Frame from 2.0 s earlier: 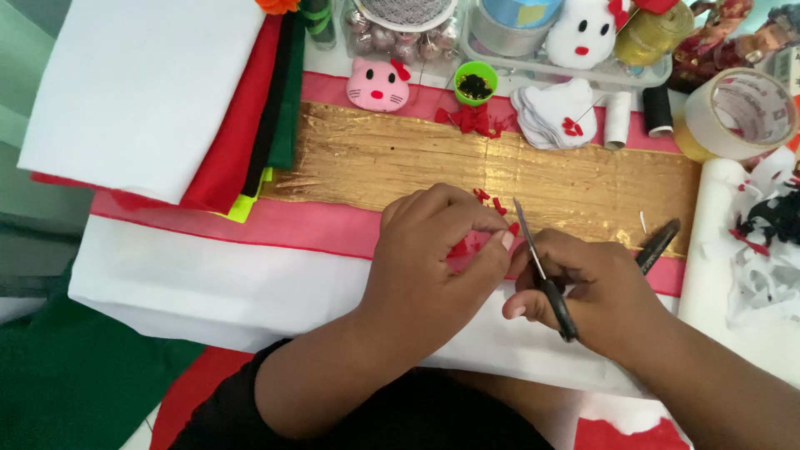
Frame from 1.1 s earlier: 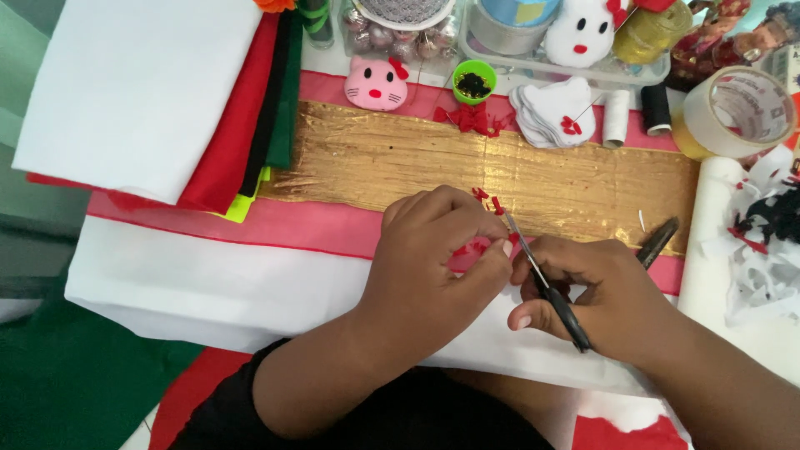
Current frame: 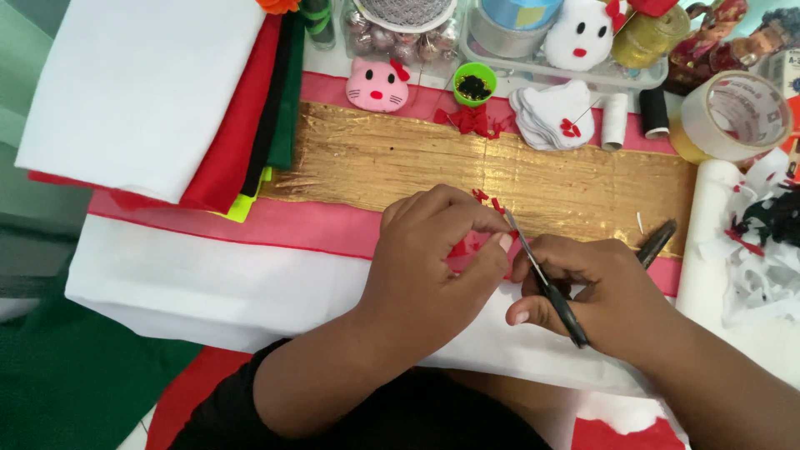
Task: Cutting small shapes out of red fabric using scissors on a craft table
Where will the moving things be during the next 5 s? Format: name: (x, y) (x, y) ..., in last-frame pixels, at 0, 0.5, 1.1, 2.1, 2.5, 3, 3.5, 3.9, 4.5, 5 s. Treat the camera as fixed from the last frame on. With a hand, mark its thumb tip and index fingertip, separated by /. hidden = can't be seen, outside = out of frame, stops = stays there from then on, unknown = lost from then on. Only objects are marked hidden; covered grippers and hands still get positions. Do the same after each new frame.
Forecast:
black-handled scissors: (548, 286) (550, 288) (551, 293) (547, 286) (552, 292) (549, 294) (547, 292) (583, 266) (612, 244) (675, 106)
tiny red felt cutout: (512, 234) (515, 235) (516, 239) (511, 234) (511, 237) (509, 242) (508, 241) (518, 242) (539, 255) (613, 139)
left hand: (498, 243)/(505, 238) (498, 243)/(503, 240) (504, 244)/(510, 246) (492, 239)/(497, 241) (495, 242)/(499, 241) (493, 245)/(499, 251) (490, 246)/(496, 254) (502, 246)/(507, 244) (507, 246)/(514, 256) (514, 280)/(526, 249)
right hand: (510, 318)/(523, 283) (510, 319)/(523, 286) (512, 326)/(519, 290) (507, 320)/(521, 286) (514, 327)/(521, 290) (512, 327)/(518, 294) (511, 326)/(517, 294) (525, 287)/(533, 253) (549, 255)/(571, 233) (629, 134)/(645, 112)

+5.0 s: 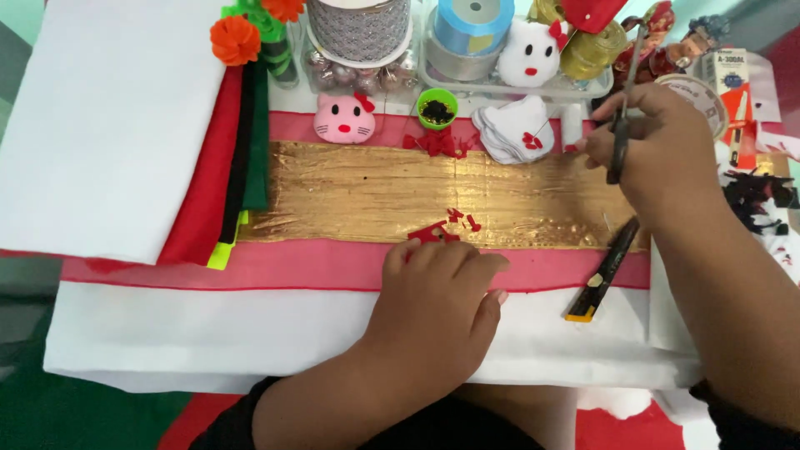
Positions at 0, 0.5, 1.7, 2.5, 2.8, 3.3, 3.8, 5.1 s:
black-handled scissors: (622, 115) (574, 104) (594, 99) (561, 160) (559, 185) (563, 333) (490, 340) (490, 328)
red felt scrap: (431, 234) (431, 234) (431, 234) (429, 255) (457, 249) (445, 259) (450, 275) (464, 251)
left hand: (496, 297)/(503, 265) (500, 305)/(502, 260) (483, 287)/(506, 265) (406, 247)/(403, 244) (443, 253)/(429, 254) (435, 249)/(429, 225) (434, 266)/(457, 247) (442, 259)/(457, 226)
right hand: (585, 143)/(596, 123) (557, 137)/(556, 114) (587, 121)/(600, 82) (552, 175)/(573, 142) (547, 210)/(559, 159) (498, 347)/(529, 316) (445, 368)/(469, 327) (442, 342)/(472, 313)

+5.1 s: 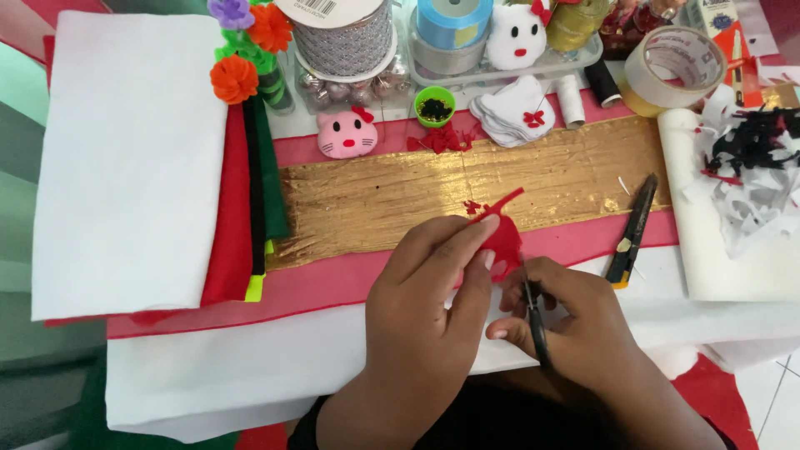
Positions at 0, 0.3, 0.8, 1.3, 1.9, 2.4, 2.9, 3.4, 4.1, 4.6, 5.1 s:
black-handled scissors: (532, 312) (511, 318) (558, 287) (526, 325) (535, 344) (533, 328) (535, 325) (534, 319) (539, 310) (537, 311) (531, 302)
red felt scrap: (502, 241) (487, 250) (515, 256) (523, 241) (513, 233) (519, 236) (517, 232) (525, 242) (534, 255) (528, 251) (506, 239)
left hand: (480, 253)/(490, 218) (467, 262)/(473, 221) (490, 259)/(486, 246) (477, 261)/(484, 241) (478, 260)/(475, 220) (484, 264)/(480, 219) (480, 259)/(469, 218) (489, 265)/(476, 215) (494, 280)/(490, 218) (494, 277)/(486, 216) (499, 273)/(487, 218)
right hand: (488, 334)/(511, 300) (470, 339)/(496, 307) (511, 300)/(533, 284) (484, 352)/(506, 315) (493, 375)/(503, 315) (491, 357)/(506, 316) (492, 348)/(507, 317) (489, 346)/(503, 307) (499, 344)/(513, 318) (500, 345)/(517, 311) (494, 328)/(508, 302)

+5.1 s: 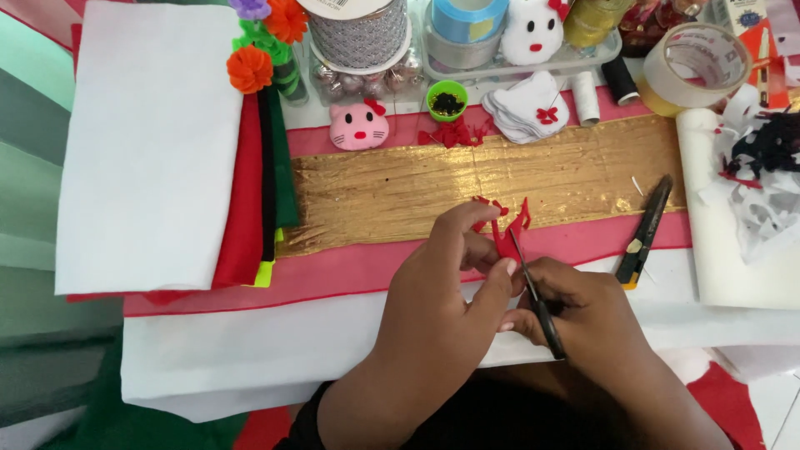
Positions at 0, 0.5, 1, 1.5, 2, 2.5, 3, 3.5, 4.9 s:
black-handled scissors: (535, 299) (541, 298) (554, 305) (548, 298) (545, 310) stops
red felt scrap: (511, 234) (498, 231) (510, 246) (516, 246) (494, 214) stops
left hand: (503, 267)/(493, 213) (498, 261)/(485, 246) (501, 274)/(507, 222) (501, 276)/(509, 227) (496, 261)/(486, 223) (504, 264)/(497, 227) (507, 269)/(503, 232) (496, 266)/(500, 222) (503, 275)/(500, 216)
right hand: (497, 323)/(512, 298) (499, 318)/(516, 297) (533, 340)/(524, 313) (517, 327)/(520, 303) (516, 350)/(517, 314) (511, 346)/(522, 312) (511, 342)/(522, 310) (515, 342)/(516, 306) (507, 335)/(522, 315)

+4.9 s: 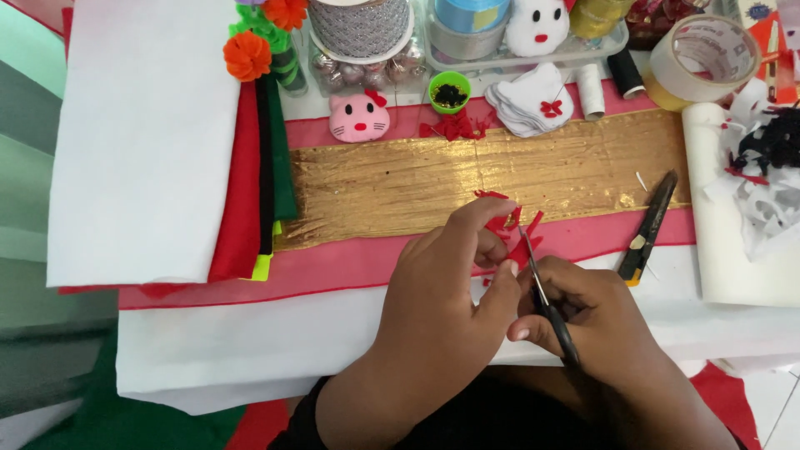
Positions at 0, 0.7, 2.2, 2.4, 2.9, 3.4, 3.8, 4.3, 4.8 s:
black-handled scissors: (545, 304) (541, 311) (549, 311) (548, 311) (540, 312) (540, 312) (539, 307) (617, 274) (612, 270)
small red felt piece: (521, 250) (510, 253) (520, 259) (518, 259) (507, 262) (508, 260) (508, 260) (525, 281) (535, 291)
left hand: (506, 271)/(505, 210) (489, 257)/(495, 203) (502, 273)/(501, 206) (503, 272)/(499, 204) (491, 267)/(490, 203) (493, 269)/(489, 200) (492, 266)/(487, 198) (511, 291)/(519, 214) (514, 293)/(526, 213)
right hand: (508, 331)/(523, 311) (503, 341)/(518, 309) (520, 348)/(533, 330) (513, 346)/(538, 328) (506, 350)/(519, 321) (504, 345)/(511, 312) (500, 340)/(513, 308) (550, 286)/(582, 268) (543, 290)/(567, 273)

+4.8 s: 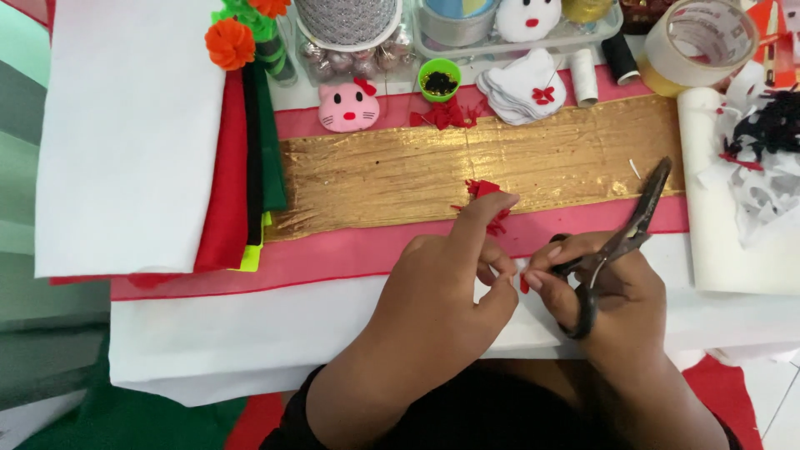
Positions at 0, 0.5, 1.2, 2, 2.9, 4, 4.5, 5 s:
black-handled scissors: (600, 259) (599, 286) (539, 294) (536, 294) (535, 301) (532, 301) (529, 305) (527, 304)
small red felt piece: (524, 281) (529, 274) (527, 245) (522, 252) (513, 258) (506, 259) (499, 254) (497, 254)
left hand: (501, 283)/(512, 202) (524, 290)/(534, 213) (513, 257)/(519, 211) (506, 260)/(517, 208) (495, 271)/(500, 197) (490, 270)/(495, 197) (485, 261)/(484, 189) (482, 256)/(482, 187)
right hand: (531, 280)/(555, 262) (536, 275)/(573, 273) (517, 334)/(490, 263) (501, 328)/(532, 301) (499, 335)/(536, 307) (499, 335)/(527, 311) (489, 335)/(509, 307) (486, 334)/(512, 308)

